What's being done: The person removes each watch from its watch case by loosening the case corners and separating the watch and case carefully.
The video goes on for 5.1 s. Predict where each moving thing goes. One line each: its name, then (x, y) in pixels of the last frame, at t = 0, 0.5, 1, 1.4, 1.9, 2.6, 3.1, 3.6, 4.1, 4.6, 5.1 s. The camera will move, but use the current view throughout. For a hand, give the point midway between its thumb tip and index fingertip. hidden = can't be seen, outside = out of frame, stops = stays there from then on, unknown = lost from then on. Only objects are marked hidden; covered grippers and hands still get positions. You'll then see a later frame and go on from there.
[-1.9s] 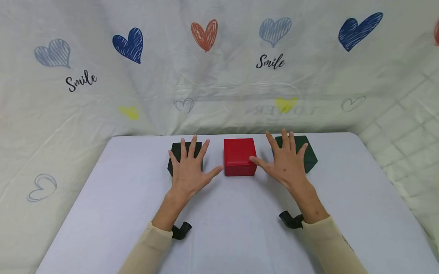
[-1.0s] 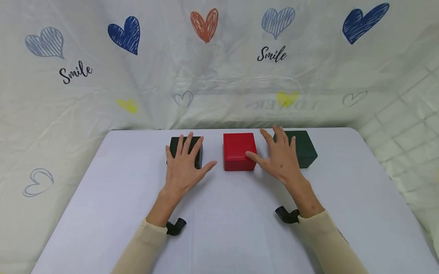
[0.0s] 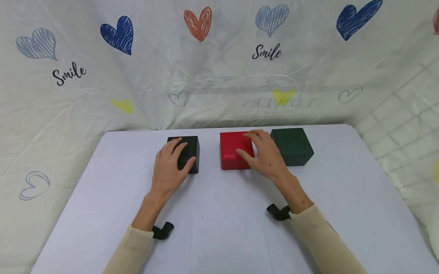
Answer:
left hand: (196, 151) (185, 152) (180, 152) (176, 154) (173, 155) (172, 158) (172, 160) (172, 160) (171, 160) (172, 160) (175, 159)
right hand: (247, 145) (237, 145) (228, 145) (222, 146) (215, 147) (207, 148) (201, 149) (197, 150) (193, 150) stops

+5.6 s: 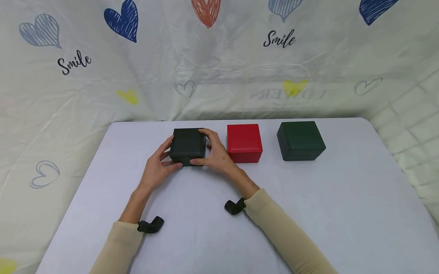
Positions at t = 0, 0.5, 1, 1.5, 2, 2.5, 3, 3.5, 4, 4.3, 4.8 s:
right hand: (200, 145) (200, 145) (201, 143) (202, 142) (201, 140) (200, 139) (201, 137) (200, 136) stops

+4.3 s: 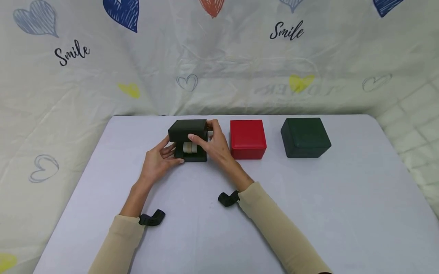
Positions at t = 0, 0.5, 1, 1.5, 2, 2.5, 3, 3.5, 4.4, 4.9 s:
right hand: (202, 130) (202, 128) (203, 124) (200, 125) (201, 126) (201, 127) (201, 126) (200, 126) (200, 122) (200, 120)

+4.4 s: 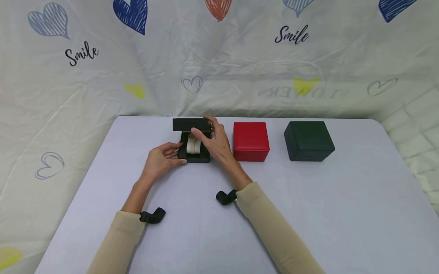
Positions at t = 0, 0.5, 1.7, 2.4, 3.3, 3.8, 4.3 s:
right hand: (204, 123) (204, 121) (206, 115) (210, 114) (211, 111) (209, 115) (208, 126)

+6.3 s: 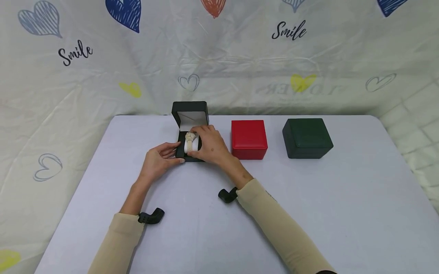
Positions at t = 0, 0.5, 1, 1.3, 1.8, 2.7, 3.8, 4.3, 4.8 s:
left hand: (186, 153) (187, 153) (187, 153) (187, 153) (187, 153) (185, 150) (181, 141) (185, 136) (187, 136)

